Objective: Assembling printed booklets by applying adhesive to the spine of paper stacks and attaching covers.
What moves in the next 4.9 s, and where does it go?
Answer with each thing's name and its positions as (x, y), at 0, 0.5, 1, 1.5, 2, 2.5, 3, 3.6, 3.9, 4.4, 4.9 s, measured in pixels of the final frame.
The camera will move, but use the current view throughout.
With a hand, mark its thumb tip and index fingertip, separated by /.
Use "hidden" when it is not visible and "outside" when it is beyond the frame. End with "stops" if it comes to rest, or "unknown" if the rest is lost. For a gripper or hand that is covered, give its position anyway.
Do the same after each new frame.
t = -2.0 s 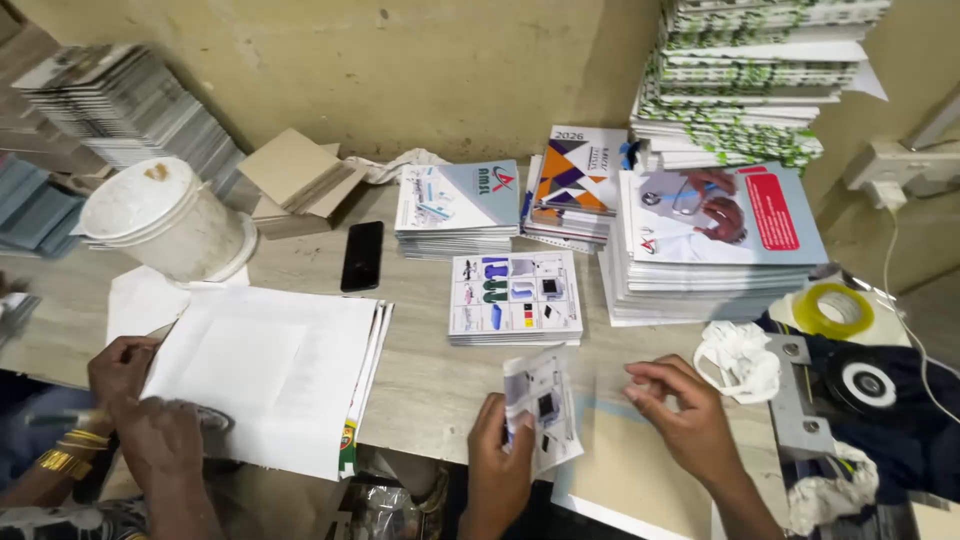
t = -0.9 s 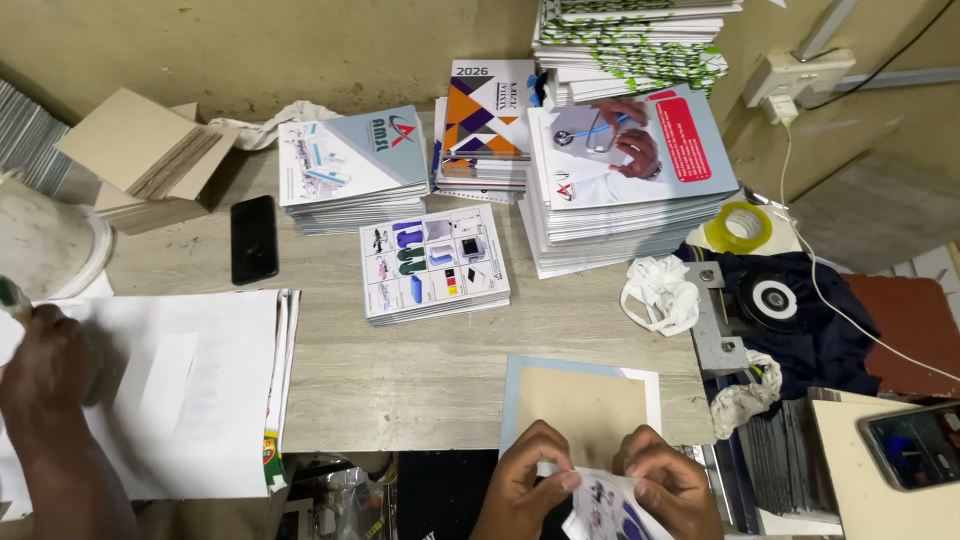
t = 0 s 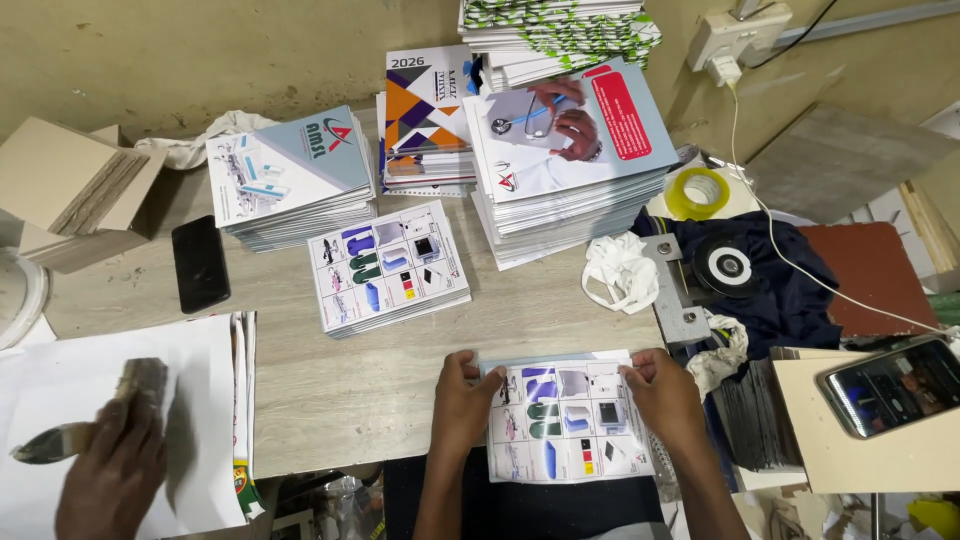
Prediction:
printed sheet with product pictures: (567, 418) (587, 447) (583, 449) (585, 456) (580, 427) (578, 424) (574, 410) (573, 426) stops
blue-edged AMSL cover board: (564, 413) (583, 440) (579, 439) (582, 448) (578, 422) (576, 419) (573, 405) (571, 418) (572, 414) (568, 420) (569, 422)
left hand: (501, 368)/(474, 354) (520, 400)/(514, 385) (513, 418)/(505, 405) (508, 410)/(520, 407) (508, 408)/(484, 368) (496, 404)/(480, 373) (492, 441)/(491, 442) (512, 491)/(512, 490) (497, 468)/(485, 444) (490, 420)/(484, 426) (492, 409)/(489, 430)
right hand: (623, 368)/(632, 366) (623, 381)/(619, 360) (631, 376)/(650, 388) (642, 380)/(664, 398) (648, 370)/(660, 384) (646, 366)/(654, 377) (648, 359)/(655, 372) (636, 357)/(649, 381) (635, 357)/(647, 379) stops

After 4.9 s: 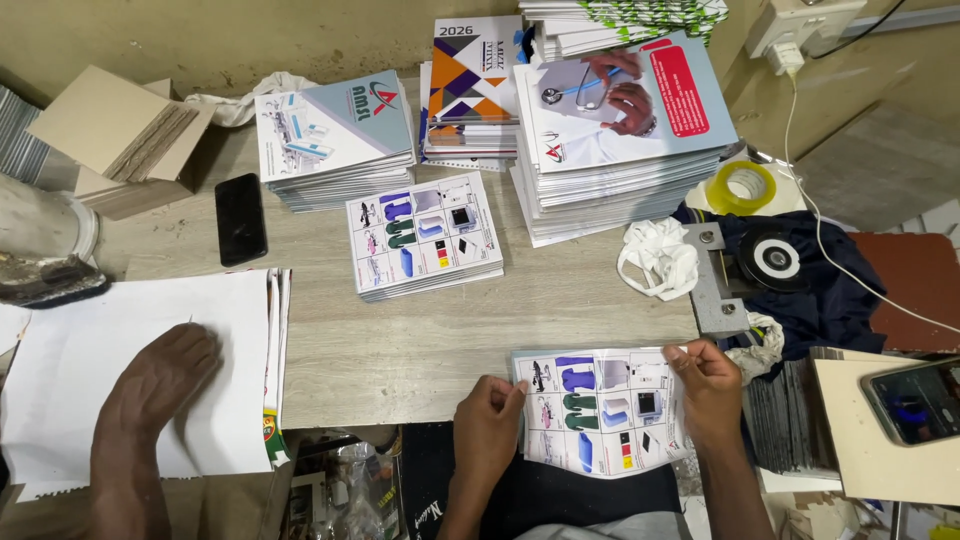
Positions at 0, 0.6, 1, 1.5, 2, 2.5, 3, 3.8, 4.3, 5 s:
printed sheet with product pictures: (603, 408) (600, 412) (599, 413) (599, 406) (596, 407) (599, 407) (599, 408) (602, 411) (589, 370) (571, 367)
blue-edged AMSL cover board: (598, 403) (595, 408) (596, 408) (599, 406) (596, 407) (599, 407) (599, 408) (602, 411) (589, 370) (571, 367)
left hand: (524, 382)/(519, 402) (514, 408)/(508, 401) (529, 381)/(521, 399) (526, 365)/(516, 392) (520, 368)/(514, 390) (527, 376)/(513, 389) (525, 377)/(505, 379) (522, 367)/(529, 390) (532, 339)/(518, 295) (612, 393)/(573, 338)
right hand: (668, 349)/(678, 369) (666, 351)/(678, 369) (665, 352)/(676, 369) (669, 352)/(674, 362) (663, 353)/(668, 362) (669, 346)/(676, 358) (670, 348)/(678, 359) (676, 347)/(678, 361) (646, 309)/(645, 323) (599, 458)/(629, 387)

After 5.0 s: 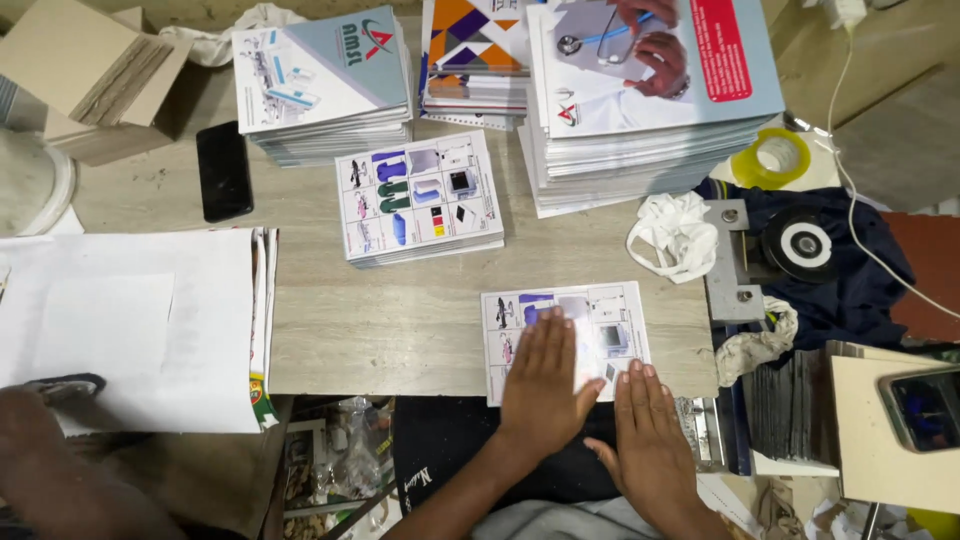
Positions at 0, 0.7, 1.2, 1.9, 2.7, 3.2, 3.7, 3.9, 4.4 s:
printed sheet with product pictures: (566, 342) (566, 342) (566, 342) (566, 342) (566, 342) (566, 342) (537, 340) stops
blue-edged AMSL cover board: (566, 342) (566, 342) (566, 342) (566, 342) (566, 342) (566, 342) (537, 340) stops
crumpled white cloth: (672, 235) (556, 327) (467, 336) (476, 312) (499, 419) (634, 365) (543, 281) (458, 303) (597, 300)
left hand: (603, 383)/(567, 322) (615, 410)/(568, 354) (577, 396)/(575, 363) (585, 392)/(573, 398) (493, 339)/(516, 314) (574, 411)/(560, 340) (567, 424)/(577, 372) (562, 420)/(567, 394) (453, 291)/(470, 271)
right hand: (584, 444)/(622, 377) (561, 295)/(566, 311) (486, 333)/(486, 351) (485, 310)/(488, 324) (509, 401)/(522, 417) (631, 327)/(638, 361) (548, 275)/(559, 303) (468, 301)/(479, 316) (590, 299)/(610, 319)

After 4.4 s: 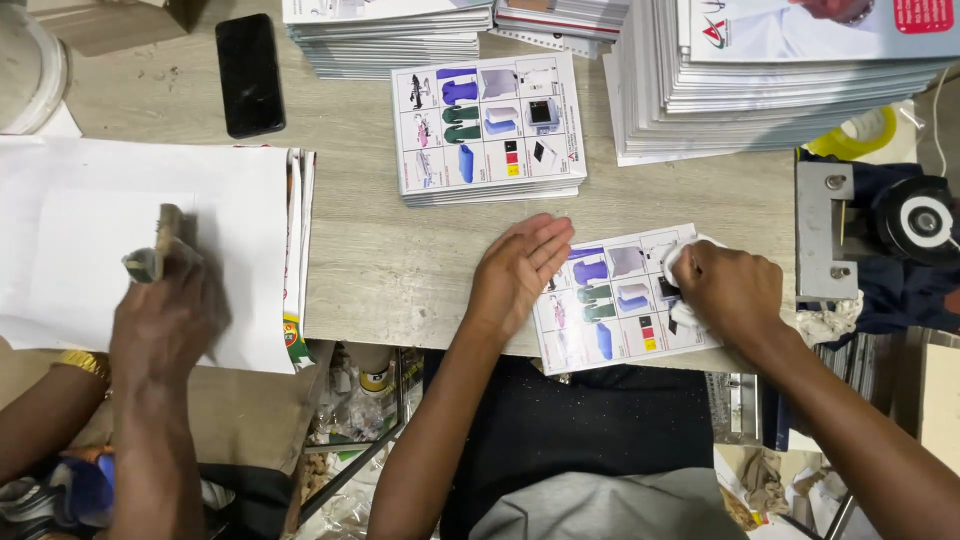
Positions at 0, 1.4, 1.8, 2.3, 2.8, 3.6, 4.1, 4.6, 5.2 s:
printed sheet with product pictures: (621, 300) (636, 309) (635, 337) (635, 337) (563, 416) hidden hidden hidden hidden
blue-edged AMSL cover board: (621, 300) (636, 309) (635, 337) (635, 337) (563, 416) (479, 152) (553, 267) hidden hidden
crumpled white cloth: (684, 262) (505, 264) (708, 270) (742, 278) (753, 258) stops
short stack of cover boards with product pictures: (487, 126) (487, 126) (487, 126) (487, 126) (487, 126) (485, 134) (553, 238) (566, 257) (575, 259)
left hand: (531, 239)/(549, 218) (631, 381)/(646, 334) (627, 377)/(633, 309) (589, 387)/(565, 319) (485, 392)/(489, 366) (432, 114)/(414, 128) (484, 239)/(473, 215) (516, 288)/(477, 249) (511, 280)/(454, 229)
right hand: (679, 260)/(694, 284) (514, 270)/(516, 285) (713, 258)/(711, 276) (745, 238)/(758, 231) (705, 365)/(768, 249) (538, 134)/(579, 104) (617, 239)/(636, 192) (614, 284)/(680, 218) (630, 291)/(657, 217)

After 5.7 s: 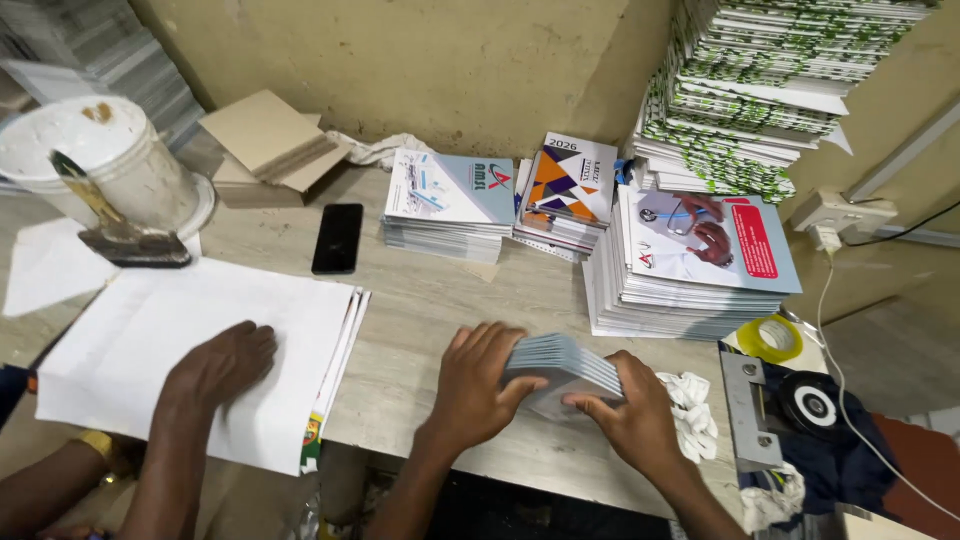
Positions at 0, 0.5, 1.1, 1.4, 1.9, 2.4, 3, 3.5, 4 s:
short stack of cover boards with product pictures: (558, 372) (566, 376) (542, 386) (548, 393) (559, 389) (557, 392) (578, 373) (566, 372) (552, 400)
left hand: (547, 380)/(534, 346) (559, 372)/(581, 369) (515, 398)/(499, 384) (513, 403)/(497, 386) (517, 400)/(499, 388) (516, 399)/(501, 391) (583, 381)/(595, 358) (570, 379)/(579, 357) (498, 386)/(500, 376)
right hand: (564, 401)/(602, 371) (565, 403)/(580, 425) (588, 389)/(589, 374) (576, 400)/(591, 380) (610, 401)/(609, 390) (608, 403)/(612, 391) (575, 415)/(594, 385) (569, 414)/(577, 397) (614, 417)/(613, 381)

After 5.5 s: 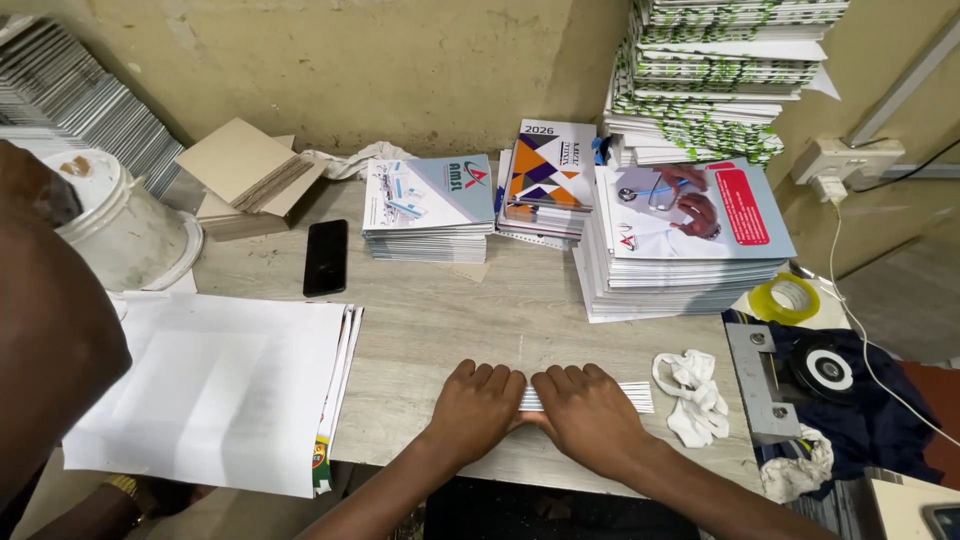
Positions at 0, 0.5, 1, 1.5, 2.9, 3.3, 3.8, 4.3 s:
tall stack of AMSL covers: (429, 199) (429, 199) (429, 199) (429, 199) (429, 199) (429, 189) (442, 180) (444, 173)
left hand: (544, 415)/(506, 397) (538, 415)/(502, 365) (511, 410)/(502, 390) (516, 412)/(502, 389) (464, 325)/(437, 299) (381, 187)/(358, 200) (396, 173)/(381, 182) (391, 178)/(366, 175)
right hand: (517, 418)/(549, 398) (603, 412)/(609, 381) (617, 413)/(624, 383) (613, 413)/(606, 415) (545, 364)/(557, 363) (474, 191)/(481, 208) (492, 201)/(489, 207) (497, 192)/(495, 192)

